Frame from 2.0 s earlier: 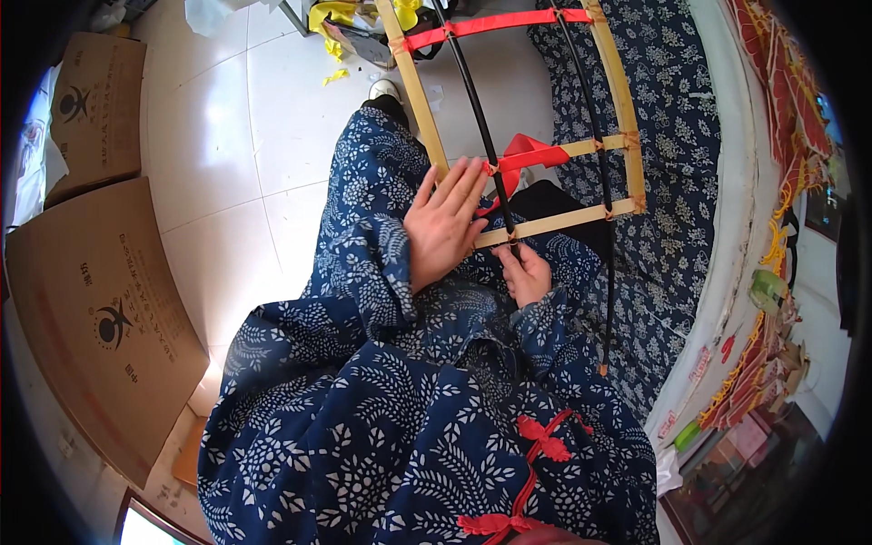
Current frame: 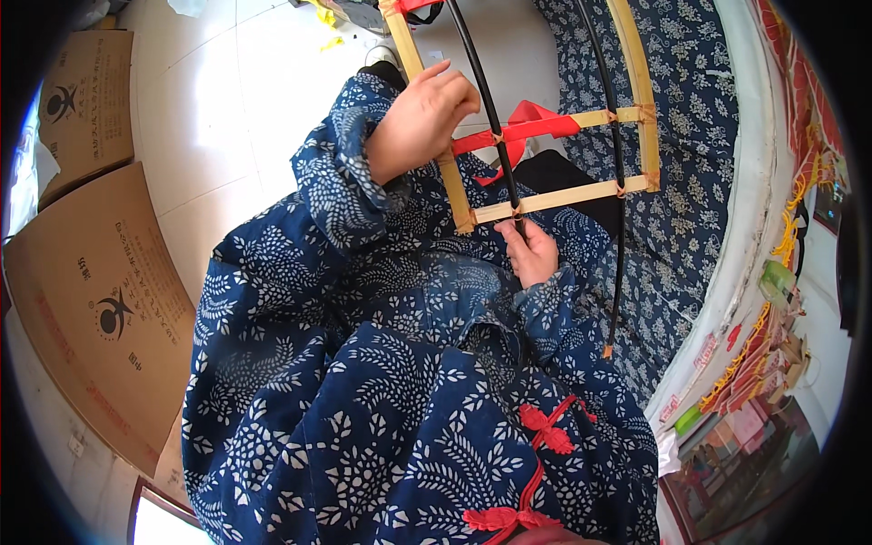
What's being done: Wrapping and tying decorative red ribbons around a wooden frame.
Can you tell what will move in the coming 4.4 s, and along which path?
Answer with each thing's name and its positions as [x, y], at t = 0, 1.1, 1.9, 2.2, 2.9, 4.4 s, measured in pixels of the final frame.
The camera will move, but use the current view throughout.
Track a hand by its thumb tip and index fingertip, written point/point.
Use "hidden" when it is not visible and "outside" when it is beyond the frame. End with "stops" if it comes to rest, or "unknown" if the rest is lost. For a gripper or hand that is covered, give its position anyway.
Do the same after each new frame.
bamboo frame with black rods: hidden [539, 79] [539, 75] [542, 74] [543, 75] [546, 44]
left hand: [472, 119]/[471, 113] [472, 129]/[473, 124] [474, 127]/[474, 119] [463, 102]/[465, 93] [472, 137]/[481, 127] [467, 140]/[476, 127]

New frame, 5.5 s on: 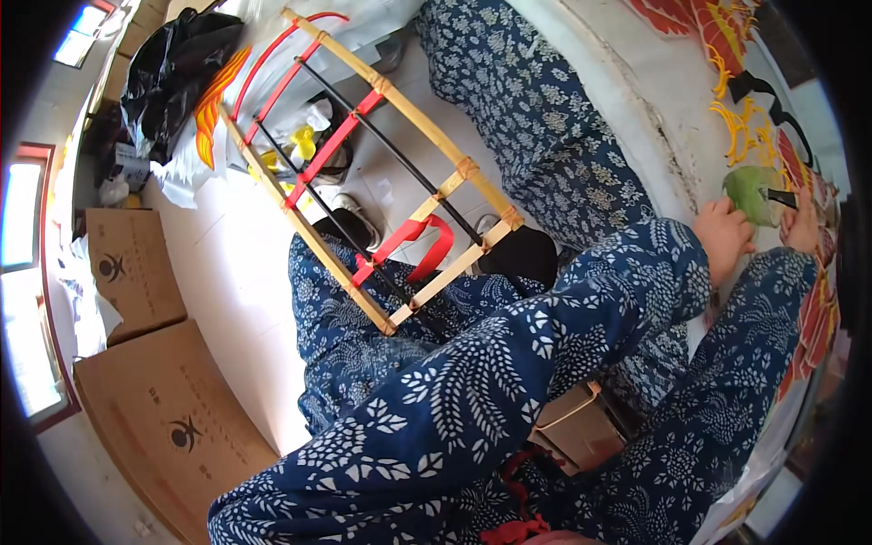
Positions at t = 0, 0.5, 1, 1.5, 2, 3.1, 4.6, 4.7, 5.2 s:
red ribbon strip: [413, 232] [413, 232] [413, 232] [413, 232] [413, 232] [405, 234] [393, 238] stops
black-handled glue brush: [781, 198] [807, 200] [828, 216] [840, 274] [675, 296] [372, 268] [378, 263] [378, 264] [386, 270]
left hand: [745, 249]/[743, 235] [730, 204]/[724, 198] [747, 216]/[740, 215] [741, 233]/[733, 227] [457, 295]/[459, 295] [372, 258]/[371, 246] stops
right hand: [804, 190]/[791, 184] [816, 204]/[799, 194] [838, 247]/[832, 232] [837, 294]/[834, 283] [701, 309]/[685, 312] [394, 261]/[396, 254] [391, 261]/[396, 255] [392, 260]/[397, 254] [402, 266]/[405, 258]

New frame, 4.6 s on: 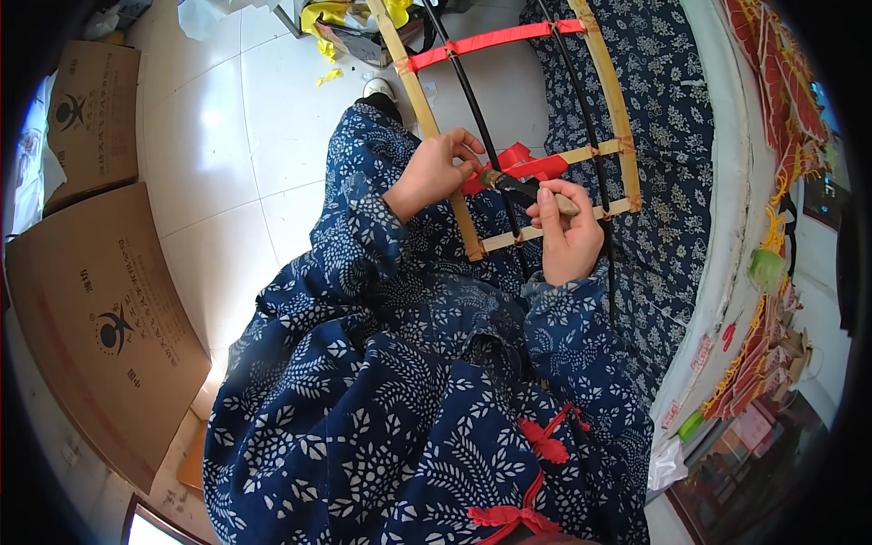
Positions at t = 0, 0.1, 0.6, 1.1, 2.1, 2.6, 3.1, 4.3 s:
bamboo frame with black rods: [518, 102] [519, 102] [518, 101] [519, 102] [513, 100] [493, 103] [501, 115] [493, 114]
red ribbon strip: [522, 163] [523, 163] [523, 164] [529, 163] [513, 161] [554, 181] [554, 181] [540, 173]
black-handled glue brush: [527, 189] [524, 189] [539, 202] [543, 189] [583, 187] [798, 338] [777, 281] [779, 275]
left hand: [469, 167]/[474, 155] [468, 166]/[475, 155] [467, 163]/[475, 151] [468, 165]/[474, 154] [462, 164]/[472, 156] [453, 158]/[458, 155] [457, 149]/[464, 143] [462, 218]/[480, 175]
right hand: [540, 192]/[539, 187] [541, 192]/[540, 186] [563, 206]/[561, 198] [564, 198]/[564, 189] [614, 203]/[607, 198] [797, 367]/[791, 355] [783, 283]/[791, 283] [580, 226]/[573, 232]

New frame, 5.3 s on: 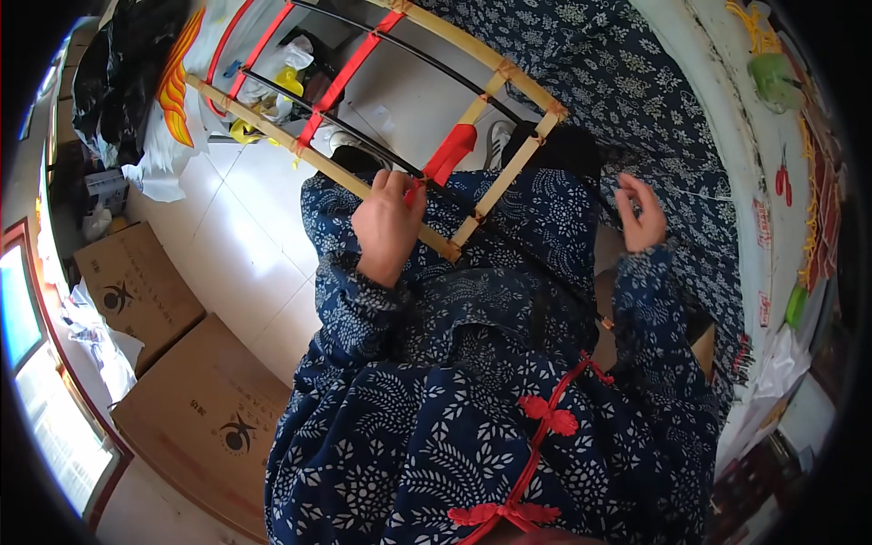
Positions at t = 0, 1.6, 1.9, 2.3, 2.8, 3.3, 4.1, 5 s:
white wiping cloth: [782, 365] [793, 376] [715, 317] [560, 224] [561, 213] [569, 218] [565, 211] [565, 203]
left hand: [423, 188]/[413, 187] [376, 218]/[371, 209] [397, 202]/[413, 197] [405, 204]/[418, 195] stops
right hand: [615, 192]/[619, 175] [793, 358]/[801, 358] [710, 297]/[721, 284] [450, 225]/[432, 204] [463, 217]/[441, 179] [464, 217]/[448, 181] [463, 216]/[445, 184] [478, 226]/[456, 189]

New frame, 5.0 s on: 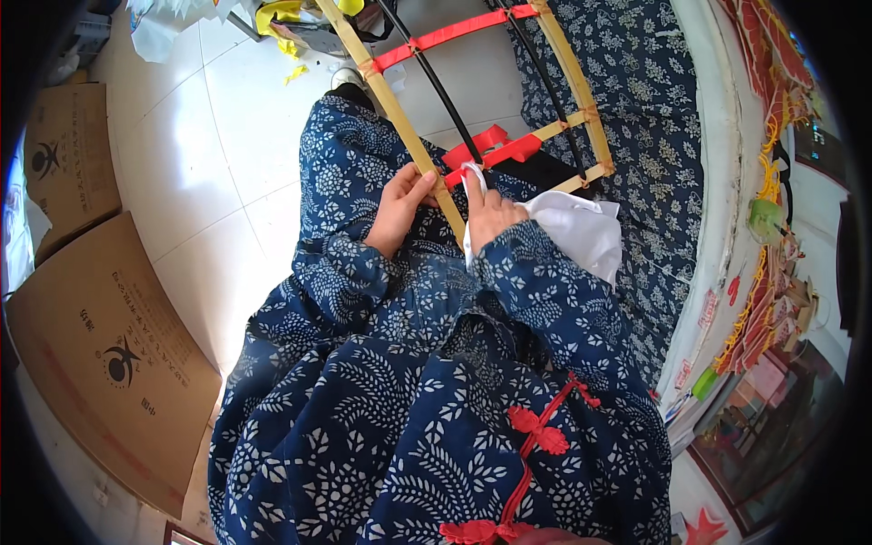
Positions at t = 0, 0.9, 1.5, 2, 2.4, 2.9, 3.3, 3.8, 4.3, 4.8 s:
bamboo frame with black rods: [480, 93] [456, 79] [461, 81] [474, 97] [472, 97] [480, 95] [490, 96] [568, 75] [600, 92] [637, 88]
red ribbon strip: [495, 147] [495, 147] [495, 147] [495, 147] [495, 147] [497, 148] [505, 159] [505, 159] [576, 164] [604, 176]
white wiping cloth: [578, 232] [553, 325] [633, 388] [682, 428] stops
left hand: [430, 173]/[439, 172] [400, 165]/[411, 164] [399, 165]/[409, 161] [419, 167]/[428, 167] [421, 172]/[430, 170] [424, 176]/[432, 173] [439, 183]/[443, 176] [552, 202]/[543, 160] [581, 186]/[581, 156] [584, 199]/[572, 184]
right hand: [485, 220]/[479, 177] [582, 354]/[589, 343] [735, 460]/[734, 465] [665, 322]/[679, 308] [529, 169]/[535, 155] [517, 146]/[515, 163] [511, 240]/[536, 215] [601, 250]/[607, 235] [633, 273]/[639, 257] [664, 285]/[654, 276]

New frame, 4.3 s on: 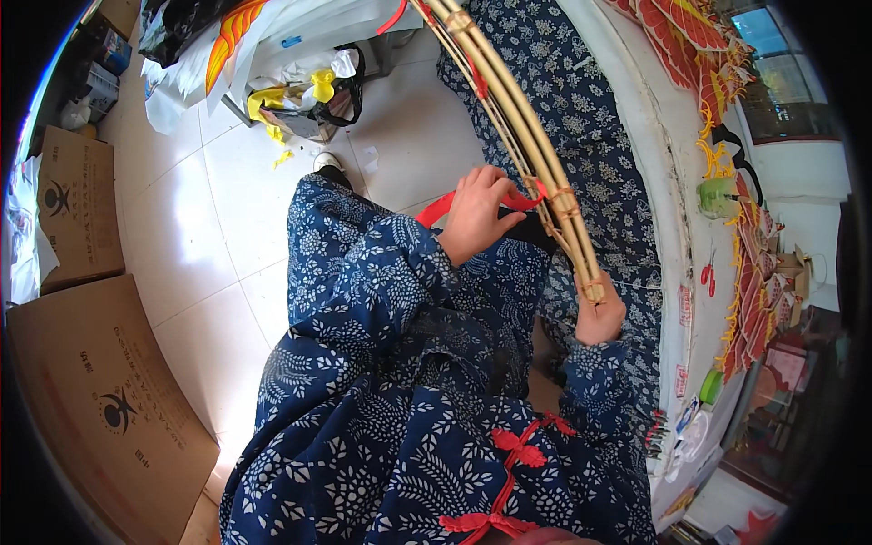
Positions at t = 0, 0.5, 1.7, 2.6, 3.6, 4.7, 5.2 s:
bamboo frame with black rods: [515, 129] [544, 116] [463, 124] [445, 124] [443, 128] [432, 133] [429, 133]
red ribbon strip: [515, 200] [530, 198] [439, 173] [430, 177] [424, 180] stops
left hand: [518, 215]/[511, 189] [504, 214]/[491, 204] [495, 167]/[467, 157] [460, 157]/[454, 143] [445, 177]/[426, 173] [433, 165]/[419, 156] [430, 172]/[421, 160]
right hand: [581, 280]/[585, 265] [613, 281]/[603, 277] [531, 215]/[539, 199] [462, 214]/[461, 210] [457, 211]/[460, 211] [452, 180]/[465, 223] [442, 179]/[462, 222]

